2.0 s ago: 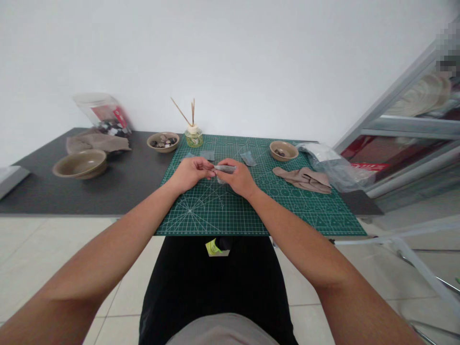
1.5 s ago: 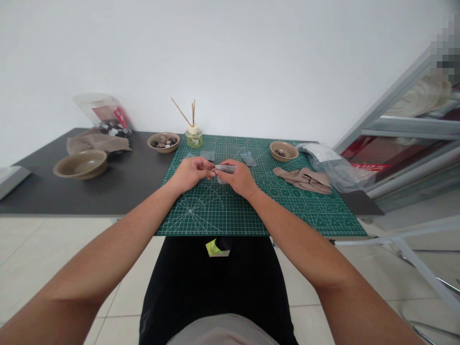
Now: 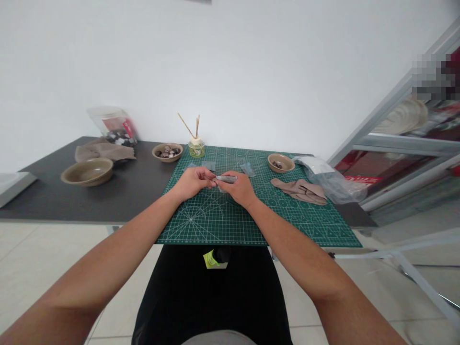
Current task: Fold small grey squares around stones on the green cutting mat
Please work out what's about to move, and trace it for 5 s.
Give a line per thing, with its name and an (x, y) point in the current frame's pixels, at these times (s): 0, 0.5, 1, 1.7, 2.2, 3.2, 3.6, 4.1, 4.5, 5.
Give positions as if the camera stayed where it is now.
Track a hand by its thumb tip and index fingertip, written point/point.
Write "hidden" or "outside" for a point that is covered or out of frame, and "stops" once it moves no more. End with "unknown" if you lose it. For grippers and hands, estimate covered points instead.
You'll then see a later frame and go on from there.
grey and brown sanding pad: (226, 181) (225, 181) (225, 181) (228, 181) (222, 186) (221, 190) stops
small dark stone: (214, 179) (214, 180) (213, 179) (213, 176) (214, 173) (216, 175) (220, 177) (217, 188) stops
left hand: (217, 186)/(213, 179) (217, 187)/(213, 179) (217, 185)/(212, 179) (216, 180)/(214, 173) (215, 179)/(215, 172) (218, 181)/(216, 177) (216, 183)/(215, 177) (212, 184)/(214, 176) (214, 191)/(214, 189) (216, 195)/(213, 188)
right hand: (216, 182)/(218, 182) (216, 182)/(218, 181) (216, 181)/(216, 180) (225, 177)/(228, 171) (216, 183)/(221, 172) (217, 180)/(216, 176) (220, 179)/(224, 178) (215, 192)/(218, 188) (216, 192)/(217, 191) (217, 193)/(220, 193)

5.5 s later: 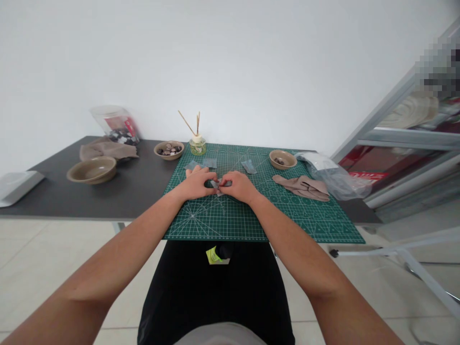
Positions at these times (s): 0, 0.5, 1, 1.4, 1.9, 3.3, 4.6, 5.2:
small dark stone: (218, 186) (218, 185) (220, 184) (222, 185) (219, 186) (220, 184) (225, 177) (218, 185)
right hand: (218, 190)/(221, 190) (217, 189)/(220, 190) (219, 187)/(221, 188) (220, 190)/(225, 189) (219, 190)/(221, 190) (219, 189)/(219, 183) (224, 179)/(223, 176) (218, 190)/(216, 188)

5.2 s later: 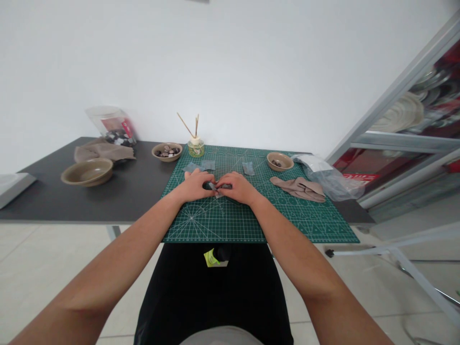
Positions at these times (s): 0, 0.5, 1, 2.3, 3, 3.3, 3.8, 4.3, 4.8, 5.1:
right hand: (217, 192)/(215, 190) (221, 191)/(223, 191) (220, 189)/(222, 190) (218, 193)/(222, 191) (216, 192)/(218, 192) (220, 189)/(224, 189) (220, 187)/(223, 188) (217, 187)/(221, 188) (216, 192)/(220, 192) (220, 188)/(223, 189)

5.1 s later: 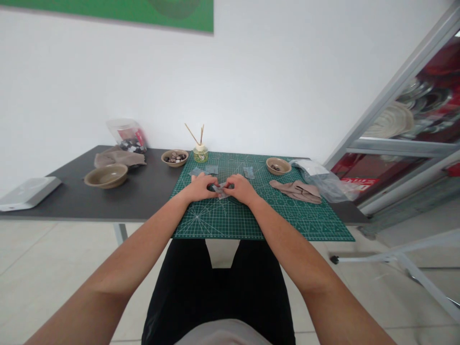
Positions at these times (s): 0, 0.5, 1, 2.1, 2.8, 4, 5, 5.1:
grey and brown sanding pad: (221, 193) (221, 193) (221, 192) (221, 192) (222, 187) (229, 178) (224, 177) (223, 177)
small dark stone: (224, 187) (225, 189) (223, 189) (221, 188) (212, 180) (208, 175) (214, 175) (214, 175)
left hand: (221, 196)/(216, 190) (220, 196)/(216, 190) (220, 196)/(216, 191) (220, 191)/(222, 188) (218, 185)/(214, 183) (212, 177)/(208, 176) (216, 178)/(211, 178) (216, 179)/(212, 178)
right hand: (222, 190)/(226, 191) (222, 192)/(226, 193) (221, 195)/(225, 194) (223, 191)/(225, 184) (224, 186)/(226, 173) (227, 178)/(227, 178) (224, 180)/(214, 171) (224, 180)/(212, 172)

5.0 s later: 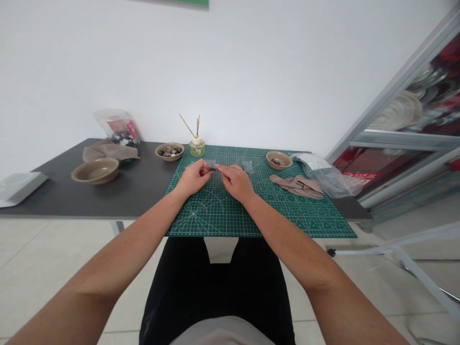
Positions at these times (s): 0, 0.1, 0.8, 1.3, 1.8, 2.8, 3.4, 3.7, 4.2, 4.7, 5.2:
right hand: (222, 175)/(212, 166) (221, 175)/(209, 167) (218, 178)/(205, 169) (221, 177)/(211, 167) (220, 177)/(211, 166) (221, 178)/(209, 168) (219, 177)/(211, 167) (217, 175)/(210, 167) (213, 176)/(216, 163) (212, 181)/(217, 164) (215, 177)/(224, 159)

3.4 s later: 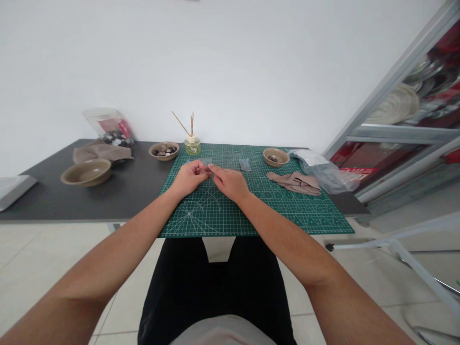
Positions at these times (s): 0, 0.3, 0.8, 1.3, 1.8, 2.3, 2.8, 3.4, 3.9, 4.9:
grey and brown sanding pad: (212, 170) (214, 166) (215, 170) (216, 172) (220, 169) (222, 172) stops
right hand: (215, 176)/(206, 166) (212, 174)/(205, 166) (208, 175)/(211, 162) (208, 180)/(212, 163) (210, 176)/(219, 157) (213, 172)/(220, 171) stops

